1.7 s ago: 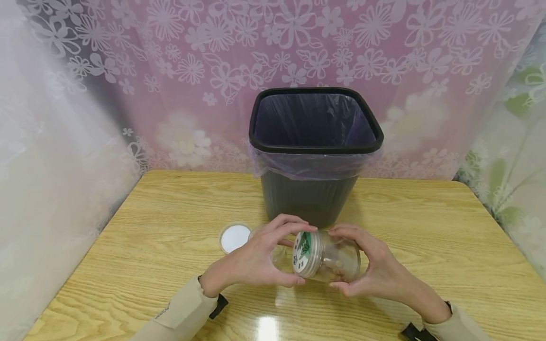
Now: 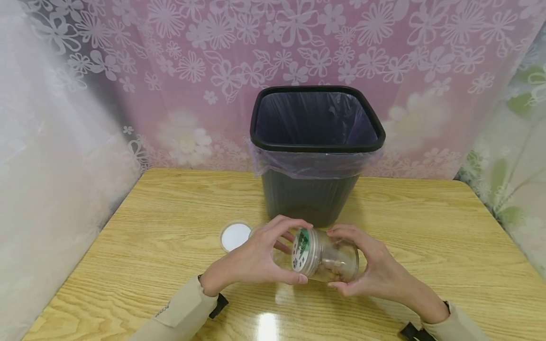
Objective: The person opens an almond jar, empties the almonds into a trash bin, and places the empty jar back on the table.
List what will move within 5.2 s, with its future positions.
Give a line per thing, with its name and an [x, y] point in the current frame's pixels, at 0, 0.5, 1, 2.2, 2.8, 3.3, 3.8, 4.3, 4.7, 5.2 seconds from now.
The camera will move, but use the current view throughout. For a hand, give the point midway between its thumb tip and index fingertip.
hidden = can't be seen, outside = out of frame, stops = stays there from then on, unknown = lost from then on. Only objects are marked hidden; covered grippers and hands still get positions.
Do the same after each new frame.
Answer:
clear plastic almond jar: [334, 259] [334, 259] [334, 258] [339, 253] [355, 244] [368, 239] [383, 234] [400, 229] stops
jar lid with green label and white liner: [303, 252] [303, 252] [303, 250] [301, 248] [306, 250] [312, 252] [323, 257] [327, 264] stops
bunch of almonds: [333, 269] [332, 270] [332, 269] [329, 259] [343, 247] [356, 240] [370, 234] [385, 227] stops
left hand: [314, 252] [314, 251] [313, 248] [311, 247] [314, 248] [320, 250] [331, 253] [335, 260] [334, 262] [339, 260]
right hand: [334, 258] [335, 259] [335, 258] [344, 253] [361, 244] [372, 237] [389, 232] [407, 227] [409, 225] [411, 225]

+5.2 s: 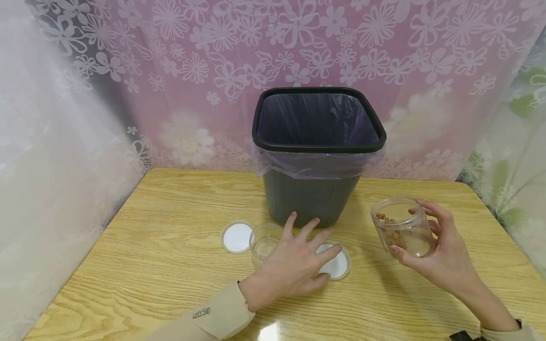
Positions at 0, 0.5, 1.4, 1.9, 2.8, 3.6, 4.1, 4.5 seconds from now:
clear plastic almond jar: [404, 228] [407, 227] [427, 208] [439, 189] [440, 145] [427, 120] [406, 97] [394, 89]
bunch of almonds: [390, 225] [394, 223] [415, 204] [423, 186] [424, 145] [417, 124] [406, 111] [386, 105]
left hand: [340, 260] [336, 254] [285, 188] [281, 174] [305, 163] [315, 164] stops
right hand: [412, 225] [418, 225] [438, 205] [448, 186] [449, 143] [432, 120] [404, 105] [393, 105]

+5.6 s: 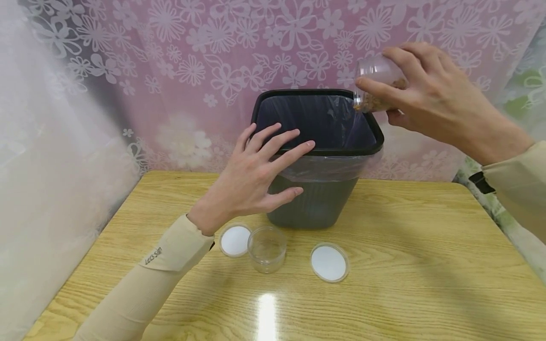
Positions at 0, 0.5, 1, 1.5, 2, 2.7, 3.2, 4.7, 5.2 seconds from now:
clear plastic almond jar: [383, 84] [382, 84] [377, 84] [375, 84] [371, 85] [365, 86] [360, 88] [351, 87] [356, 89]
bunch of almonds: [375, 101] [363, 105] [358, 105] [351, 111] [348, 115] [340, 129] hidden hidden hidden
right hand: [382, 99] [381, 99] [375, 100] [375, 102] [372, 102] [372, 108] [370, 104] [357, 102] [363, 100]

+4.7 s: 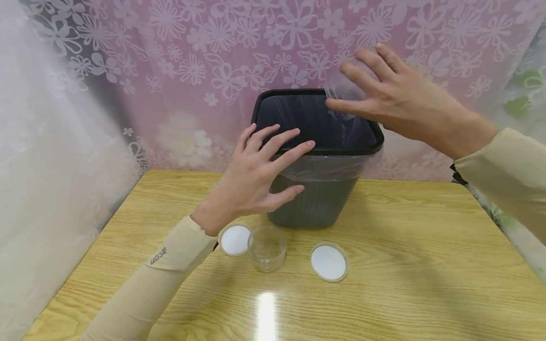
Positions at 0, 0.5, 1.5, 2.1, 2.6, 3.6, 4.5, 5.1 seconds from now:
clear plastic almond jar: [352, 86] [356, 89] [387, 89] [396, 97] [408, 107] [424, 137] [430, 160] [424, 179]
left hand: [313, 167] [314, 167] [289, 178] [280, 191] [277, 201] [271, 214] [273, 227] [273, 236]
right hand: [358, 101] [363, 100] [386, 105] [395, 107] [410, 114] [431, 146] [441, 167] unknown

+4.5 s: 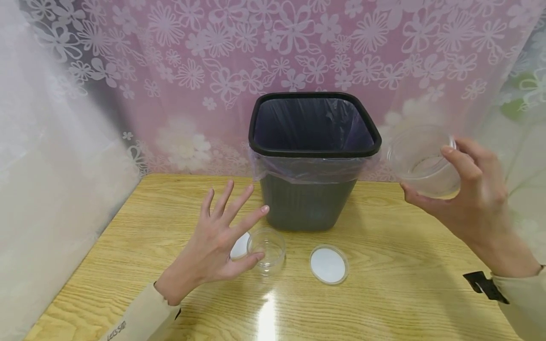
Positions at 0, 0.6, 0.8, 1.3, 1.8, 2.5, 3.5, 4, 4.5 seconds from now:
clear plastic almond jar: [426, 163] [420, 182] [418, 187] [411, 202] [399, 217] [383, 233] [375, 245] [372, 246] [371, 249]
left hand: [272, 230] [272, 239] [272, 241] [277, 246] [278, 251] [277, 257] [277, 264] [266, 253] [254, 243]

